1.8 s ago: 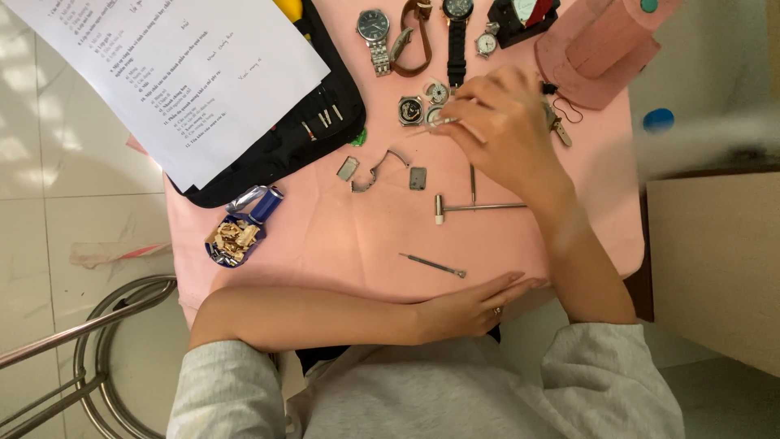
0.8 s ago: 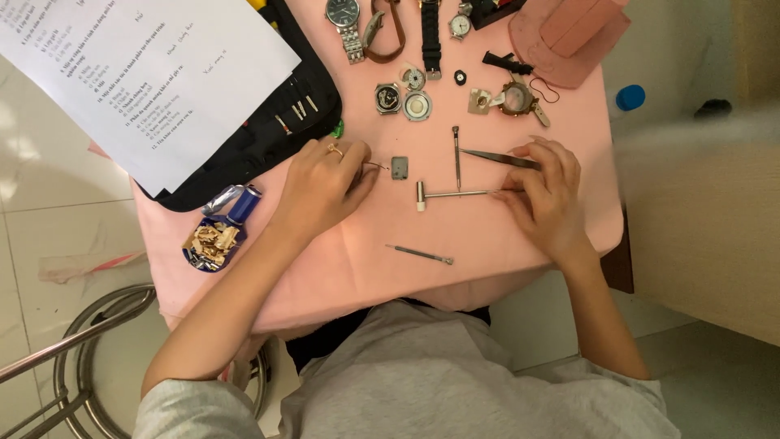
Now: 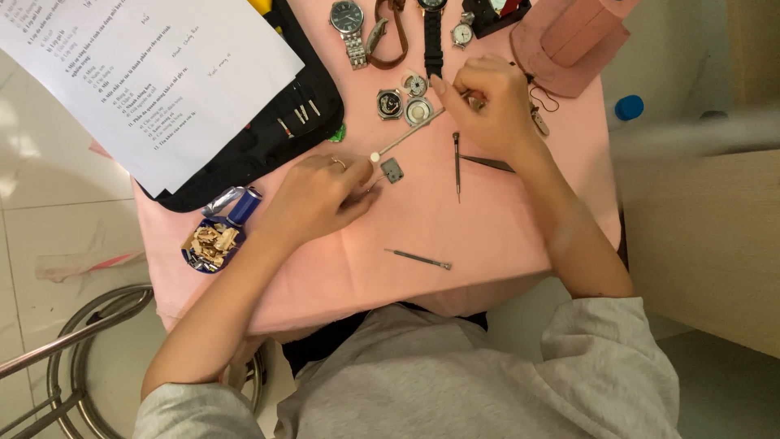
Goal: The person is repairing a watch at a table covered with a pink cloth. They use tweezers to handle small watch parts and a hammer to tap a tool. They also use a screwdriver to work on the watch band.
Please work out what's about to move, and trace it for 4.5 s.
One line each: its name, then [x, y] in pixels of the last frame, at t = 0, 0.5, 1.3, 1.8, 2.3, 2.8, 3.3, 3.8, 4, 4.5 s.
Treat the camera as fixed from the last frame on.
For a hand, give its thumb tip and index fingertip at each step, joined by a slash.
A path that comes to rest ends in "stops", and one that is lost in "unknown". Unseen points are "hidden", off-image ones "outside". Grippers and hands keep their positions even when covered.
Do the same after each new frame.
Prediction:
small watchmaker's hammer: [406, 134] [406, 149] [403, 157] [401, 159] [402, 158] [403, 160] [404, 160] [419, 207] [425, 217] [438, 228]
metal watch band with clasp: [369, 185] [361, 189] stops
left hand: [372, 187]/[351, 189] [370, 193]/[347, 188] [352, 207]/[342, 195] [352, 208]/[344, 194] [354, 207]/[344, 195] [352, 208]/[342, 196] [357, 213]/[345, 196] stops
right hand: [436, 79]/[476, 106] [435, 93]/[474, 123] [428, 102]/[469, 129] [426, 105]/[461, 132] [428, 103]/[462, 129] [428, 105]/[461, 130] [432, 109]/[460, 131] [426, 159]/[447, 159] [436, 176]/[453, 166] [387, 183]/[398, 170]

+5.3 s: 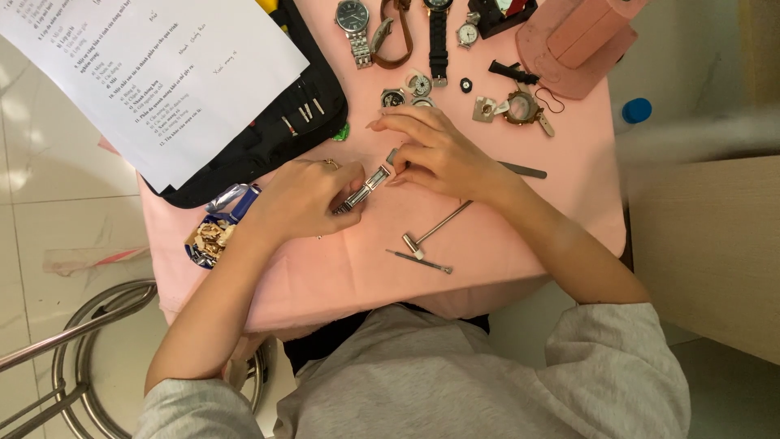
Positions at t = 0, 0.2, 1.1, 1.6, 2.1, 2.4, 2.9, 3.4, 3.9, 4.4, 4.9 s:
small watchmaker's hammer: [439, 224] [439, 224] [439, 224] [439, 224] [439, 224] [439, 224] [439, 224] [439, 228] [436, 225] [409, 207] [399, 185]
right hand: [383, 179]/[399, 168] [387, 177]/[401, 163] [395, 149]/[404, 146] [401, 157]/[402, 150] [413, 149]/[412, 142] [424, 175]/[423, 164] [432, 221]/[423, 207] [457, 227]/[437, 209] [454, 223]/[454, 216] [427, 207]/[435, 202] [417, 181]/[425, 176]

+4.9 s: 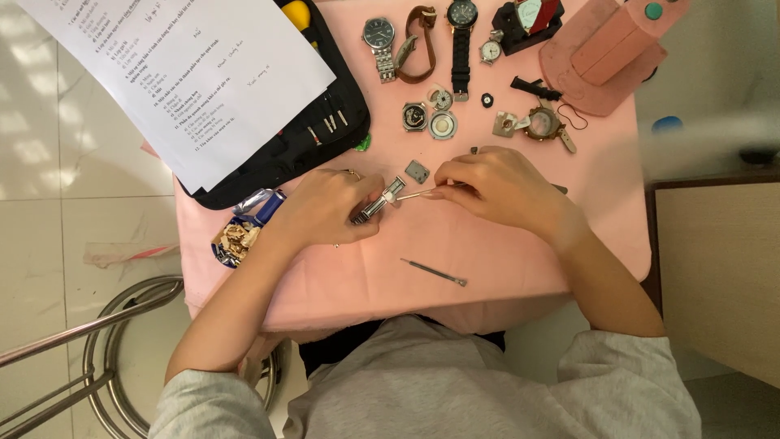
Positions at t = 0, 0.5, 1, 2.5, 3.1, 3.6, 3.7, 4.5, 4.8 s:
right hand: [435, 192]/[443, 188] [431, 185]/[445, 186] [436, 183]/[447, 182] [436, 185]/[446, 183] [433, 178]/[457, 186] [428, 181]/[454, 191] [429, 179]/[454, 188] [430, 178]/[457, 188] [427, 175]/[459, 182]

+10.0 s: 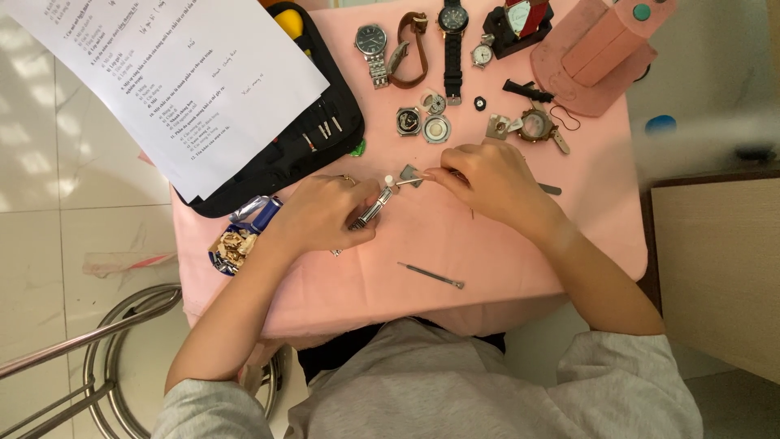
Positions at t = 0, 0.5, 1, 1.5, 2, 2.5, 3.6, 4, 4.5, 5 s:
small watchmaker's hammer: [412, 180] [411, 180] [413, 178] [409, 185] [407, 188] [410, 197] [416, 193] stops
right hand: [428, 173]/[453, 175] [433, 169]/[455, 174] [433, 164]/[457, 171] [422, 184]/[446, 181] [420, 180]/[441, 180] [426, 187]/[448, 189] [429, 194]/[443, 185] [423, 188]/[432, 183] [429, 196]/[437, 187] [427, 188]/[446, 183]

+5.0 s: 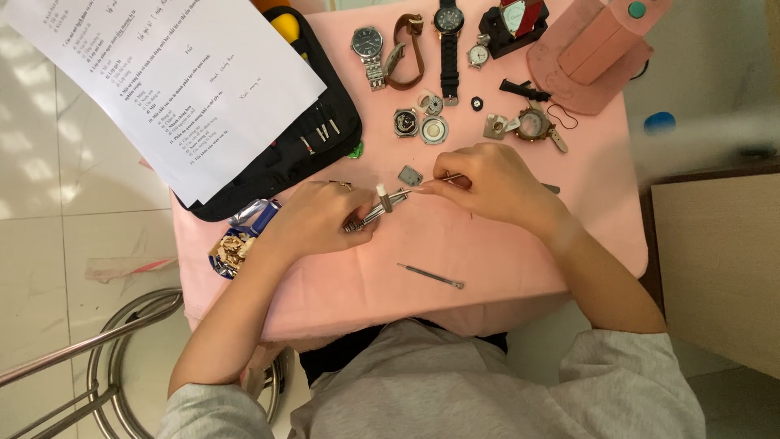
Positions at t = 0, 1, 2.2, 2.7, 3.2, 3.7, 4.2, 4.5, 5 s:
right hand: [425, 189]/[443, 184] [426, 190]/[447, 185] [419, 180]/[442, 182] [423, 176]/[450, 174] [429, 166]/[448, 174] [424, 171]/[439, 181] [428, 167]/[433, 168] [427, 170]/[427, 166] [420, 175]/[422, 172]

